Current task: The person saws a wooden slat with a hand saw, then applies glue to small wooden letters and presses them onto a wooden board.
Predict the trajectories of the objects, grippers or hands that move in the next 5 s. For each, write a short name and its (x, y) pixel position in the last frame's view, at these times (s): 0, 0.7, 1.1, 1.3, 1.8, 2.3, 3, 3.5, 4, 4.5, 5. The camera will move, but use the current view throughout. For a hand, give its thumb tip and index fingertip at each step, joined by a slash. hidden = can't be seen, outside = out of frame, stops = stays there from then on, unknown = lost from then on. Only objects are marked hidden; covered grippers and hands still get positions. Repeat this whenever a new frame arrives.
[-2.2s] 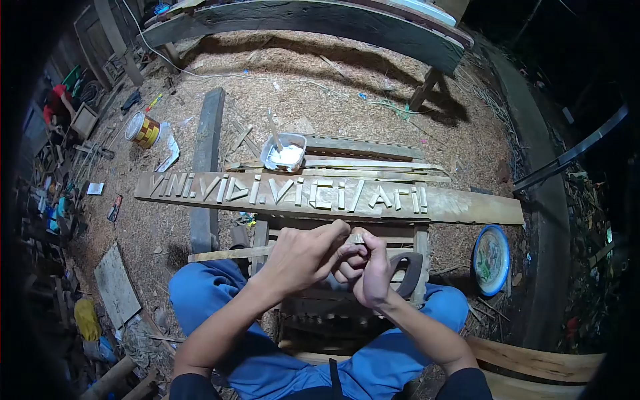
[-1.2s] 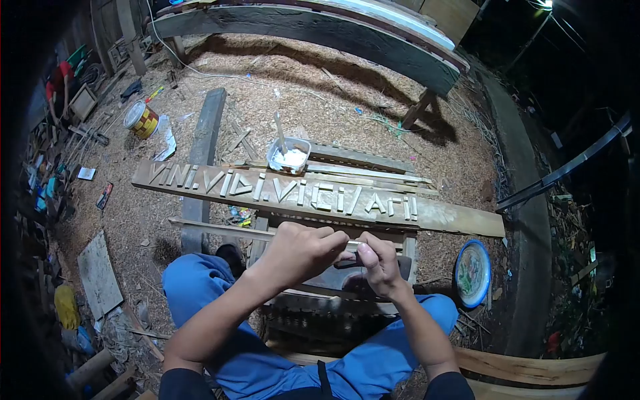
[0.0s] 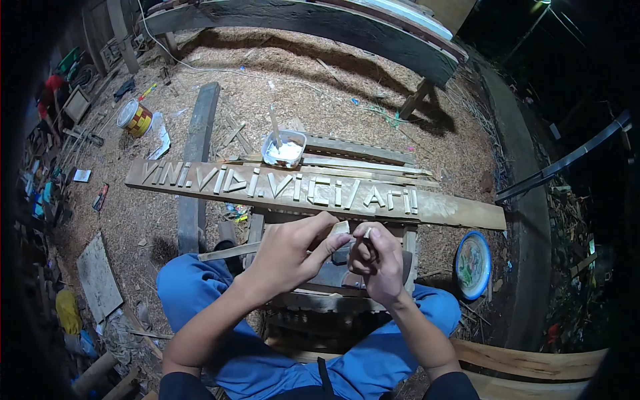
long thin wooden slat: (260, 246) (265, 237) (259, 241) (253, 244) (240, 226) (252, 208) (316, 217) (285, 206) stops
tiny wooden piece: (367, 233) (353, 227) (353, 226) (349, 227) (338, 234) (355, 217) (371, 206) (369, 207) (351, 207) (335, 200) (319, 188)
left hand: (342, 238)/(332, 227) (340, 244)/(333, 230) (334, 239)/(329, 225) (333, 238)/(328, 224) (325, 243)/(314, 233) (335, 229)/(317, 220) (339, 254)/(366, 233) (363, 256)/(370, 234) (334, 229)/(352, 200) (330, 206)/(330, 197) (271, 149)/(273, 143)
right hand: (374, 226)/(353, 233) (352, 230)/(343, 215) (350, 230)/(348, 213) (347, 230)/(345, 217) (338, 235)/(337, 223) (356, 222)/(358, 212) (372, 211)/(376, 203) (369, 211)/(370, 200) (353, 217)/(355, 205) (337, 213)/(336, 196) (293, 163)/(292, 152)

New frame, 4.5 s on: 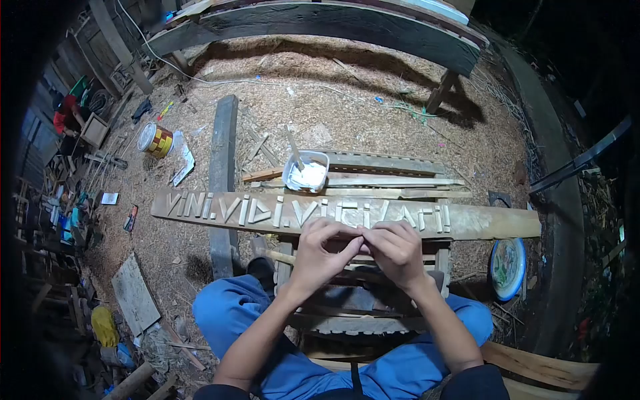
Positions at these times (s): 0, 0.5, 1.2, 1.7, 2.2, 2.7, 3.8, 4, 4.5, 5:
tiny wooden piece: (361, 232) (343, 224) (314, 210) hidden hidden hidden hidden hidden hidden (375, 245)
square plastic tub of white glue: (306, 172) (306, 169) (356, 232) (369, 263) (365, 262) (371, 266) stops
wooden glue applicator stick: (294, 149) (294, 149) (343, 198) (359, 236) (352, 235) (352, 235) (381, 245) (389, 246) (427, 238) (460, 224)
left hand: (356, 240)/(356, 230) (290, 183)/(291, 176) (306, 209)/(309, 205) (345, 247)/(345, 239) (332, 238)/(334, 230) (337, 237)/(338, 231) (354, 249)/(357, 241) (355, 246)/(357, 239) (358, 244)/(359, 235) (374, 252)/(374, 235)
right hand: (364, 244)/(362, 228) (317, 189)/(315, 177) (379, 261)/(376, 254) (385, 290)/(386, 283) (386, 283)/(386, 276) (366, 252)/(370, 239) (372, 253)/(385, 246) (377, 254)/(392, 247) (414, 236)/(416, 236) (455, 216)/(452, 214)

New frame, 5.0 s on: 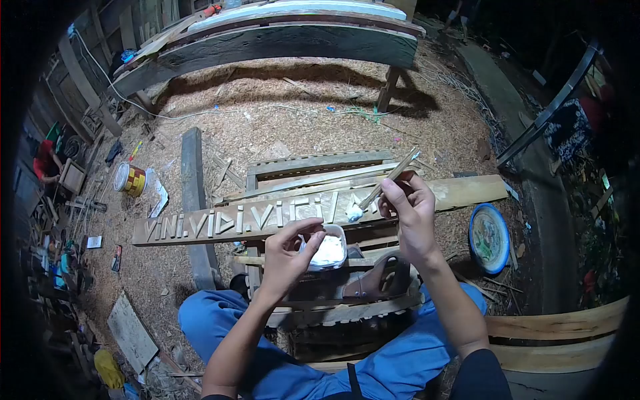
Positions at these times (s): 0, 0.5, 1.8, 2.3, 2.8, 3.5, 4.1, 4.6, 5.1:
wooden glue applicator stick: (384, 184) (398, 184) (369, 214) (371, 209) (363, 219) (378, 197) (369, 204) (360, 206) (358, 204)
left hand: (321, 234)/(319, 219) (331, 234)/(327, 221) (330, 228)/(328, 217) (326, 231)/(327, 225) (327, 237)/(324, 222) (328, 237)/(315, 227) (329, 239)/(313, 230) stops
right hand: (382, 180)/(382, 181) (390, 185)/(391, 184) (358, 220)/(359, 205) (354, 211)/(360, 195) (342, 216)/(346, 199) (369, 200)/(360, 189) (371, 200)/(354, 197) (359, 201)/(345, 204) (356, 199)/(344, 203)

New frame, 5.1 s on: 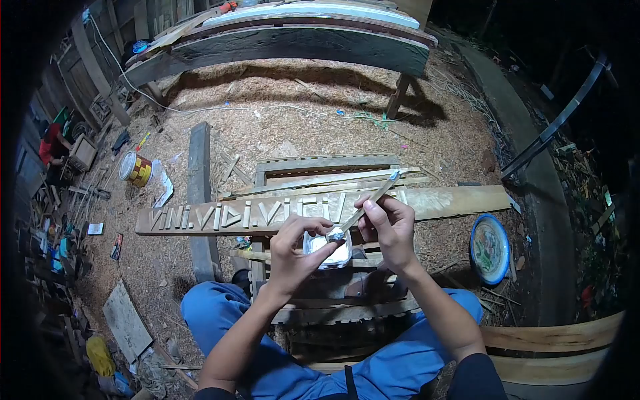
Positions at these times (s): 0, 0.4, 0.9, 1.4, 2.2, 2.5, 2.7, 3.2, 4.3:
wooden glue applicator stick: (368, 203) (369, 204) (370, 205) (371, 205) (371, 204) (372, 205) (375, 203) (374, 206) (419, 198)

